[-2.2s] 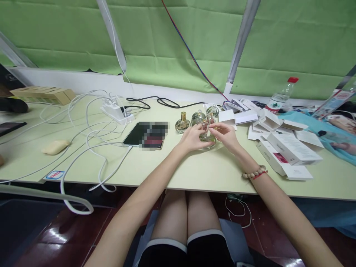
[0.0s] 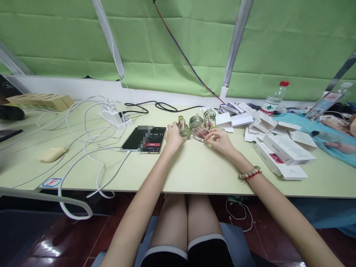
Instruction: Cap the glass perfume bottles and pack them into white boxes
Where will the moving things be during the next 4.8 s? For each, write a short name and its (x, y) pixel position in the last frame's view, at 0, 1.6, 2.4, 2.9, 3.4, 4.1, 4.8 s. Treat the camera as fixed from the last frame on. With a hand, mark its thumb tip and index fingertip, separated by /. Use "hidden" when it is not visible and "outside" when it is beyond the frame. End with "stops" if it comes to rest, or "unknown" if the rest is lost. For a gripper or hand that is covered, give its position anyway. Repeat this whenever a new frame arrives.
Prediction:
pink glass perfume bottle: (200, 134) (199, 143) (203, 146) stops
metallic perfume cap: (182, 123) (181, 115) stops
left hand: (185, 139)/(179, 125) (192, 124)/(195, 137) (198, 130)/(199, 139) (199, 131)/(200, 142) (199, 131)/(200, 141) (204, 124)/(208, 130) (207, 128)/(209, 134)
right hand: (205, 140)/(206, 140) (216, 137)/(213, 132) (213, 138)/(212, 138) (205, 135)/(204, 133) (205, 139)/(205, 135) (229, 124)/(226, 121) (220, 137)/(217, 129)

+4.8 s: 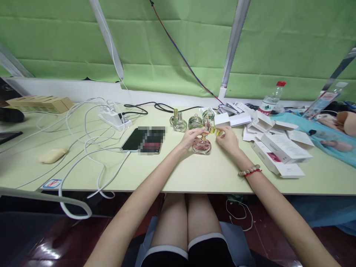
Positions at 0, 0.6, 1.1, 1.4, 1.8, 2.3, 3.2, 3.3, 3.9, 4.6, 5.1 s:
pink glass perfume bottle: (201, 146) (202, 146) (202, 146) (201, 146) (201, 146) (202, 141) (181, 128) (181, 127) (177, 127) stops
gold perfume cap: (219, 133) (217, 132) (210, 126) (204, 132) (203, 137) (202, 131) (181, 121) (180, 120) stops
left hand: (205, 128)/(208, 134) (206, 130)/(205, 133) (206, 130)/(205, 133) (194, 119)/(199, 130) (191, 121)/(197, 131) (209, 151)/(207, 131) (187, 131)/(178, 118) (186, 129)/(177, 118) (197, 131)/(193, 122) (199, 129)/(193, 120) (199, 133)/(197, 128)
right hand: (219, 137)/(216, 129) (215, 135)/(215, 130) (211, 125)/(210, 119) (206, 133)/(204, 127) (203, 136)/(202, 134) (200, 144)/(200, 126) (204, 142)/(204, 127) (204, 141)/(203, 127) (205, 128)/(204, 124) (205, 136)/(205, 135) (207, 131)/(207, 131)

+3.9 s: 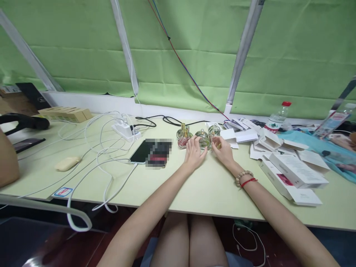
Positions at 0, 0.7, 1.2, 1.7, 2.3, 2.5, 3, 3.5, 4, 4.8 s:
pale green glass perfume bottle: (202, 143) (205, 143) (204, 145) (209, 153) (209, 152) (209, 152) (209, 152) stops
left hand: (204, 147)/(200, 138) (206, 144)/(201, 135) (206, 148)/(204, 143) (207, 154)/(210, 148) (208, 148)/(209, 149) (203, 142)/(204, 152) (213, 153)/(211, 147) (213, 153)/(210, 148) (213, 153)/(212, 147) (208, 148)/(214, 142)
right hand: (213, 144)/(211, 140) (211, 151)/(211, 150) (214, 147)/(214, 146) (210, 143)/(209, 141) (209, 145)/(209, 142) (209, 144)/(209, 142) (210, 145)/(209, 142) (211, 145)/(210, 143) (210, 146)/(209, 142) (228, 144)/(225, 139)

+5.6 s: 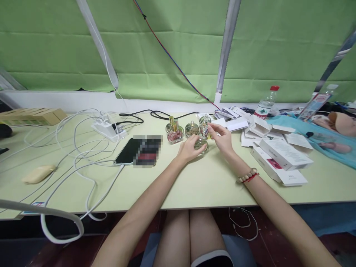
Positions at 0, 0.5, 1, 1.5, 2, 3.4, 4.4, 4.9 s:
pale green glass perfume bottle: (200, 146) (201, 145) (201, 146) (198, 144) (176, 135) (172, 135) stops
pink glass perfume bottle: hidden hidden hidden hidden (207, 134) (208, 135) (194, 142) (193, 144)
metallic perfume cap: (207, 131) (200, 137) (200, 137) (199, 136) (175, 124) (171, 127) stops
left hand: (205, 144)/(202, 141) (207, 147)/(201, 141) (207, 147)/(201, 139) (201, 147)/(199, 133) (186, 136)/(179, 126) (202, 146)/(205, 144) (187, 131)/(193, 139) (185, 136)/(191, 137)
right hand: (208, 127)/(206, 125) (202, 135)/(200, 134) (200, 135)/(199, 134) (199, 141)/(197, 133) (207, 139)/(205, 130) (206, 137)/(211, 130) (197, 144)/(196, 139) (204, 142)/(202, 139)

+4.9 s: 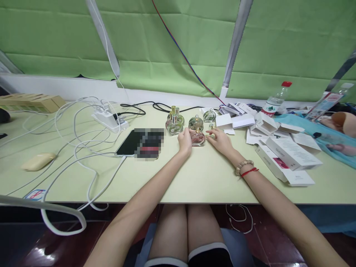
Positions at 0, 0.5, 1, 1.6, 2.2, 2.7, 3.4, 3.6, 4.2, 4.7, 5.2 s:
pink glass perfume bottle: (197, 139) (202, 143) (203, 144) (202, 144) (201, 145) (200, 145) (200, 144) (199, 144) (202, 144) (200, 137) (181, 129)
gold perfume cap: hidden hidden hidden hidden (217, 132) (218, 128) (202, 133) (202, 135) (202, 136) (199, 128) (180, 120)
left hand: (189, 129)/(195, 131) (195, 131)/(198, 140) (197, 131)/(198, 142) (196, 131)/(198, 142) (193, 130)/(198, 137) (202, 124)/(205, 130) (194, 123)/(204, 130) (195, 124)/(204, 132) (196, 127)/(201, 134) (202, 131)/(200, 130) (183, 125)/(180, 121)
right hand: (208, 137)/(206, 134) (206, 130)/(203, 126) (202, 134)/(200, 131) (201, 136)/(200, 130) (217, 132)/(214, 130) (218, 129)/(217, 126) (205, 130)/(203, 127) (202, 134)/(200, 131) (199, 142)/(199, 132) (198, 144)/(201, 125) (202, 142)/(200, 138)

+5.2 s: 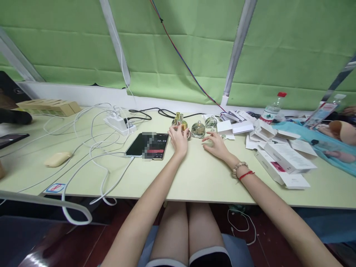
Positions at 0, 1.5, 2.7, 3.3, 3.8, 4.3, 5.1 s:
amber glass perfume bottle: (198, 131) (202, 137) (198, 137) (201, 141) stops
left hand: (187, 129)/(184, 126) (205, 140)/(201, 132) (203, 142)/(199, 134) (193, 126)/(199, 140) (191, 129)/(196, 140) (188, 131)/(194, 140) (188, 131)/(194, 140)
right hand: (204, 145)/(203, 142) (210, 138)/(208, 143) (219, 140)/(217, 137) (221, 128)/(218, 123) (214, 133)/(212, 130) (235, 129)/(230, 125) (232, 129)/(224, 127)

